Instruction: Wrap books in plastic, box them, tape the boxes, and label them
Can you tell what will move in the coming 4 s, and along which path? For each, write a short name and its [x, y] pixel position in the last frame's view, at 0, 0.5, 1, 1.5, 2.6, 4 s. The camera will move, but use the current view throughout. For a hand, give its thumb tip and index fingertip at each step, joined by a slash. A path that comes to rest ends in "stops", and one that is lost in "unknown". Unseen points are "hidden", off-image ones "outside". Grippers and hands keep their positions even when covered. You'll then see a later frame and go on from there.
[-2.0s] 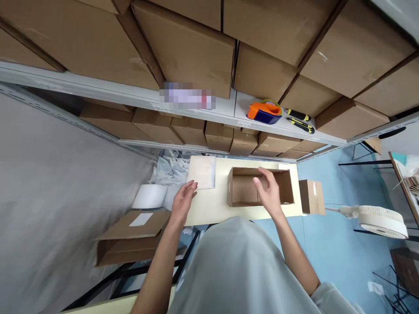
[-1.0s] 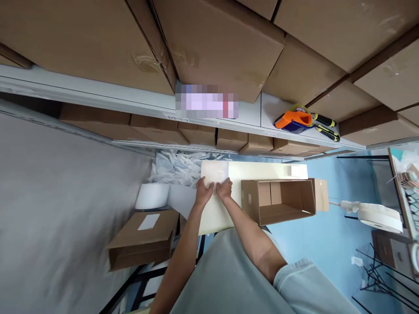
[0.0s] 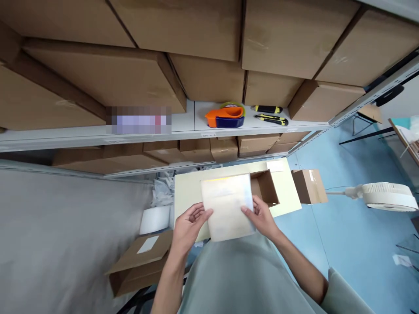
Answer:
plastic-wrapped book: [228, 207] [250, 183] [238, 197] [240, 195] [244, 193] hidden
long cardboard box: [262, 189] [262, 189] [241, 194] [242, 193] [241, 192] [239, 195]
left hand: [211, 209]/[208, 206] [225, 199]/[218, 187] [225, 209]/[221, 196] [221, 211]/[219, 199] [232, 210]/[232, 203] [225, 198]/[220, 191]
right hand: [243, 207]/[242, 203] [266, 189]/[261, 185] [242, 195]/[238, 193] [245, 195]/[242, 191] [259, 169]/[256, 171] [260, 185]/[262, 189]

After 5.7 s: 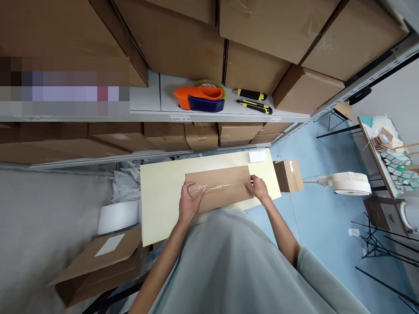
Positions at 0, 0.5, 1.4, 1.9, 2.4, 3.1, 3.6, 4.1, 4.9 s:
orange and blue tape dispenser: [200, 97] [200, 97] [198, 97] [198, 102] [222, 189] [219, 202] [214, 208] [209, 221] [226, 202]
left hand: [204, 188]/[194, 184] [203, 189]/[193, 184] [195, 110]/[193, 97] [201, 135]/[192, 116] [191, 207]/[191, 196] [180, 219]/[186, 207] [180, 226]/[189, 218] [179, 232]/[182, 231] [160, 214]/[162, 216]
right hand: [242, 182]/[245, 179] [245, 183]/[247, 179] [197, 107]/[203, 92] [199, 113]/[205, 103] [215, 205]/[226, 195] [207, 223]/[220, 209] [206, 230]/[219, 214] [203, 243]/[216, 226] [215, 220]/[231, 208]

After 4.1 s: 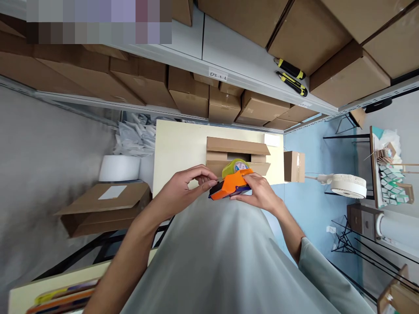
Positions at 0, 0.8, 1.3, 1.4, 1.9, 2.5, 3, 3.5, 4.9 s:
orange and blue tape dispenser: [231, 182] [250, 170] [246, 152] [245, 152] [240, 152] [238, 156] [237, 155] [236, 157] [284, 161]
left hand: [217, 180]/[214, 182] [193, 163]/[191, 166] [202, 151]/[198, 156] [202, 150]/[198, 156] [201, 152]/[197, 158] [201, 153]/[197, 159] [205, 159]/[200, 156] unknown
right hand: [228, 198]/[239, 188] [246, 180]/[258, 174] [242, 159]/[251, 158] [240, 158]/[250, 156] [234, 158]/[246, 157] [227, 162]/[242, 162] [226, 164]/[241, 161] [225, 166]/[240, 163] [293, 163]/[295, 165]

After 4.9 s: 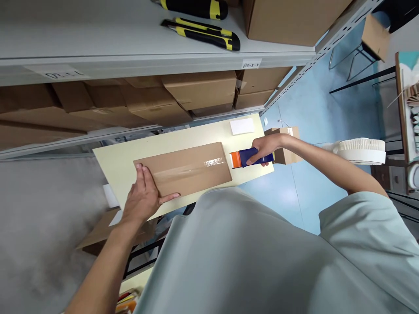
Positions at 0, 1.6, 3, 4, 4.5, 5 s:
long cardboard box: [184, 171] [185, 172] [159, 192] [185, 176] [183, 178] [184, 174]
orange and blue tape dispenser: [251, 158] [247, 153] [73, 11] [60, 6] stops
left hand: [180, 189]/[143, 167] [181, 187]/[144, 168] [72, 123]/[16, 82] unknown
right hand: [246, 170]/[259, 165] [241, 164]/[243, 161] [42, 47]/[72, 8] [217, 154]/[215, 148] [189, 167]/[215, 146] [217, 161]/[221, 150]

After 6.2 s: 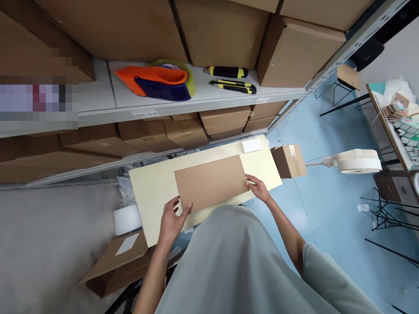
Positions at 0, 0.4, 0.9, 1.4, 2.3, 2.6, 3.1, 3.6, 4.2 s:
white shipping label: [252, 145] [252, 145] [252, 145] [250, 144] [243, 143] [234, 146] [237, 147] [230, 159] [207, 201]
left hand: [190, 203]/[180, 194] [222, 171]/[217, 160] [254, 155]/[254, 147] [251, 159]/[251, 152] [239, 140]/[236, 142] [229, 143]/[227, 146] [232, 145]/[229, 147] [221, 159]/[217, 167] [184, 195]/[195, 195]
right hand: [247, 182]/[244, 175] [257, 160]/[255, 156] [261, 150]/[256, 149] [262, 148]/[259, 150] [251, 147]/[245, 141] [250, 148]/[244, 141] [248, 149]/[243, 142] [250, 150]/[248, 147] [207, 201]/[214, 202]

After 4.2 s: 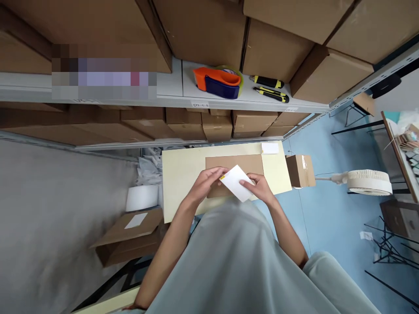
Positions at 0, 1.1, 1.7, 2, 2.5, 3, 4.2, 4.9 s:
white shipping label: [238, 182] [238, 173] [245, 173] [247, 175] [249, 176] [242, 198] [203, 192] [192, 177]
label backing paper: hidden hidden hidden hidden hidden hidden [169, 193] [39, 189]
left hand: [225, 172]/[228, 176] [229, 190]/[229, 191] [240, 196]/[238, 199] [242, 197]/[239, 202] [244, 200]/[241, 204] [241, 202]/[239, 203] [148, 193]/[147, 193] [101, 162]/[53, 154]
right hand: [239, 182]/[241, 186] [240, 171]/[242, 177] [249, 169]/[250, 175] [250, 170]/[251, 176] [254, 173]/[254, 179] [239, 187]/[242, 181] [220, 191]/[222, 194] [200, 182]/[203, 186]

